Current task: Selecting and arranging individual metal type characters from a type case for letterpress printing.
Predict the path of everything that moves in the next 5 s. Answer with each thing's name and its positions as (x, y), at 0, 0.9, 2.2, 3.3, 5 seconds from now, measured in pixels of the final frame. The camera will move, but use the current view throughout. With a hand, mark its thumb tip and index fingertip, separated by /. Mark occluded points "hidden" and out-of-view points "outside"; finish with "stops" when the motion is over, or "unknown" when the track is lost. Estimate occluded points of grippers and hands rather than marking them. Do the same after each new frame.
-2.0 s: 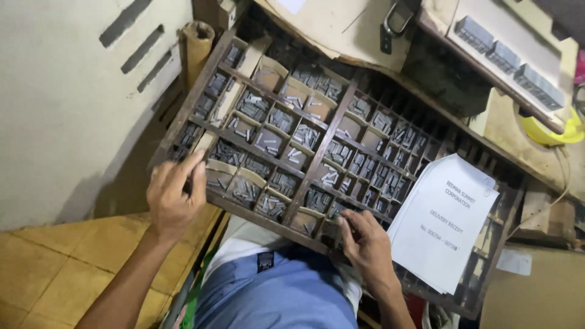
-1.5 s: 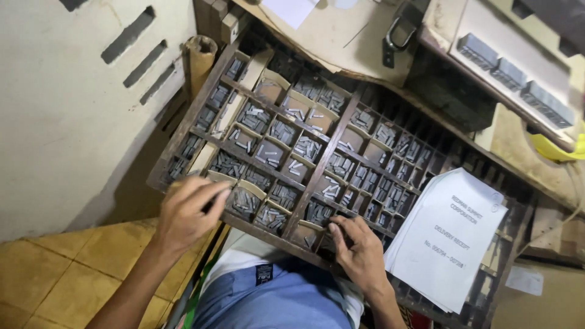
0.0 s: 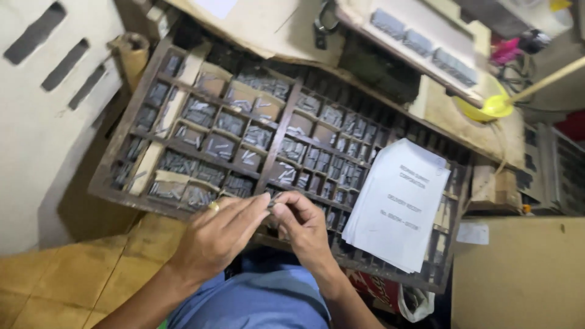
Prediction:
short row of metal type: (271, 202) (314, 202) hidden hidden (285, 226)
left hand: (261, 213)/(267, 198) (308, 215)/(312, 191) (228, 192)/(235, 188) (205, 183)/(207, 178) (265, 231)/(278, 217)
right hand: (277, 205)/(276, 207) (323, 213)/(323, 199) (326, 240)/(319, 246) (278, 201)/(277, 192) (298, 235)/(290, 229)

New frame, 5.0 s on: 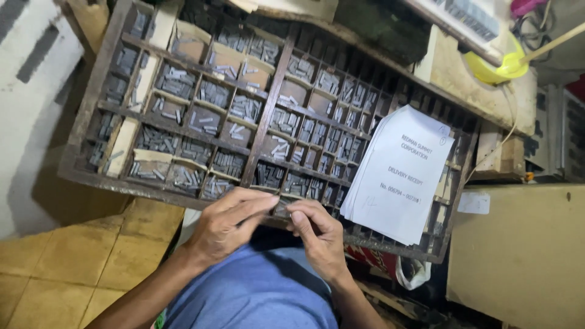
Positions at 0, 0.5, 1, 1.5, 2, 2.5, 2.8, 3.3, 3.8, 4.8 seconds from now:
left hand: (259, 211)/(272, 198) (264, 213)/(277, 189) (267, 200)/(277, 178) (215, 168)/(219, 160) (223, 161)/(227, 160) (229, 167)/(232, 163) (224, 169)/(236, 163) (224, 171)/(233, 165) (229, 168)/(234, 164) (224, 174)/(226, 165)
right hand: (294, 215)/(286, 209) (277, 204)/(278, 207) (273, 201)/(269, 201) (314, 204)/(307, 205) (314, 200)/(309, 211) (313, 202)/(309, 213) (311, 204)/(308, 207) (315, 198)/(311, 191) (343, 200)/(337, 190) (321, 194)/(316, 183)

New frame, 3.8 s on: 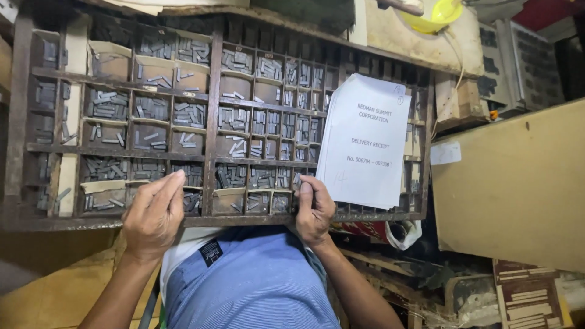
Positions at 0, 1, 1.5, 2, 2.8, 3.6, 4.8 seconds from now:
short row of metal type: hidden hidden hidden (167, 181) (270, 192) (257, 190) hidden
left hand: (182, 180)/(185, 175) (180, 187)/(177, 178) (173, 180)/(178, 178) (169, 184)/(165, 173) (269, 200)/(263, 181) (258, 198)/(250, 170) (136, 182)/(128, 169)
right hand: (306, 184)/(299, 176) (283, 184)/(276, 174) (264, 138)/(258, 122) (259, 131)/(259, 138) (298, 186)/(292, 179) (279, 194)/(265, 186) (147, 115)/(156, 105)

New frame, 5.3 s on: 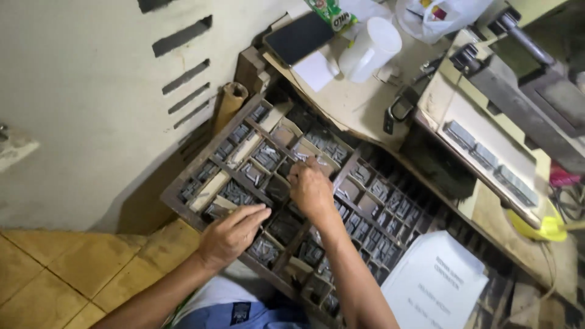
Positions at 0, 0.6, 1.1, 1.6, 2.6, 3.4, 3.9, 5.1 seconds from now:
yellow gooseneck desk lamp: (539, 225) (539, 225) (539, 225) (539, 225) (539, 225) (539, 225) (539, 225) (533, 239)
short row of metal type: hidden hidden hidden (313, 255) (347, 286) hidden hidden hidden
small metal type piece: hidden (331, 235) (343, 299) (323, 248) hidden hidden hidden hidden
left hand: (261, 218)/(271, 213) (262, 222)/(273, 220) (260, 225)/(268, 217) (301, 258)/(313, 244) (344, 290)/(356, 272) (329, 262)/(335, 264) (321, 264)/(326, 256) (514, 279)/(534, 288)
right hand: (287, 179)/(290, 178) (334, 249)/(337, 235) (348, 312)/(339, 300) (324, 257)/(324, 254) (362, 300)/(358, 283) (348, 299)/(351, 290) (424, 285)/(417, 277) outside

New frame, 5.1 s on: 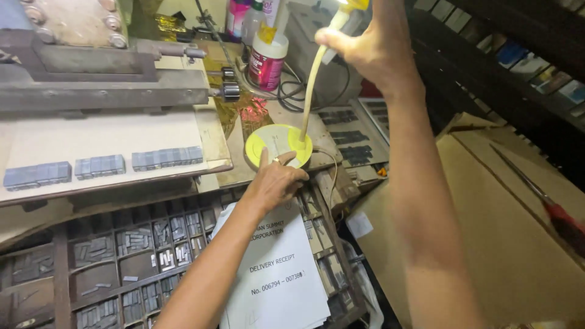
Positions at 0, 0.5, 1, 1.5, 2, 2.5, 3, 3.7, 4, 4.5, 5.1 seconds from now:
left hand: (293, 187)/(307, 181) (293, 186)/(302, 179) (277, 210)/(287, 203) outside outside outside outside outside outside outside outside
right hand: (321, 38)/outside (338, 134)/(349, 60) (339, 139)/(348, 56) outside outside outside outside outside outside outside (112, 314)/(108, 301)

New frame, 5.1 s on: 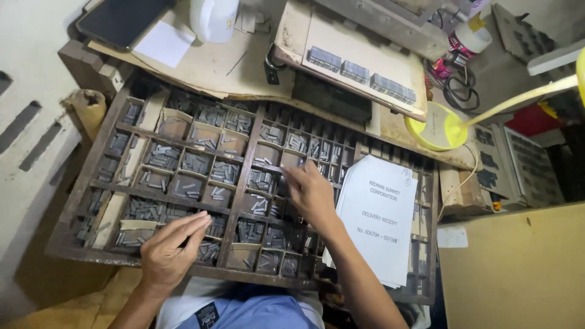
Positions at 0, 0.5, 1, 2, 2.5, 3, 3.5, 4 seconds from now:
small metal type piece: hidden hidden (288, 209) (284, 169) hidden hidden hidden hidden
small metal type piece: hidden hidden hidden hidden hidden (281, 188) (280, 225) hidden
left hand: (208, 227)/(209, 217) (206, 225)/(207, 216) (244, 240)/(242, 228) (224, 235)/(225, 221) (212, 227)/(210, 212) (221, 229)/(219, 215) (268, 238)/(270, 219) (274, 245)/(267, 218)
right hand: (286, 176)/(283, 167) (274, 151)/(274, 159) (293, 212)/(290, 206) (288, 169)/(284, 162) (277, 134)/(275, 134) (285, 190)/(284, 182) (284, 233)/(294, 210) (288, 244)/(293, 213)

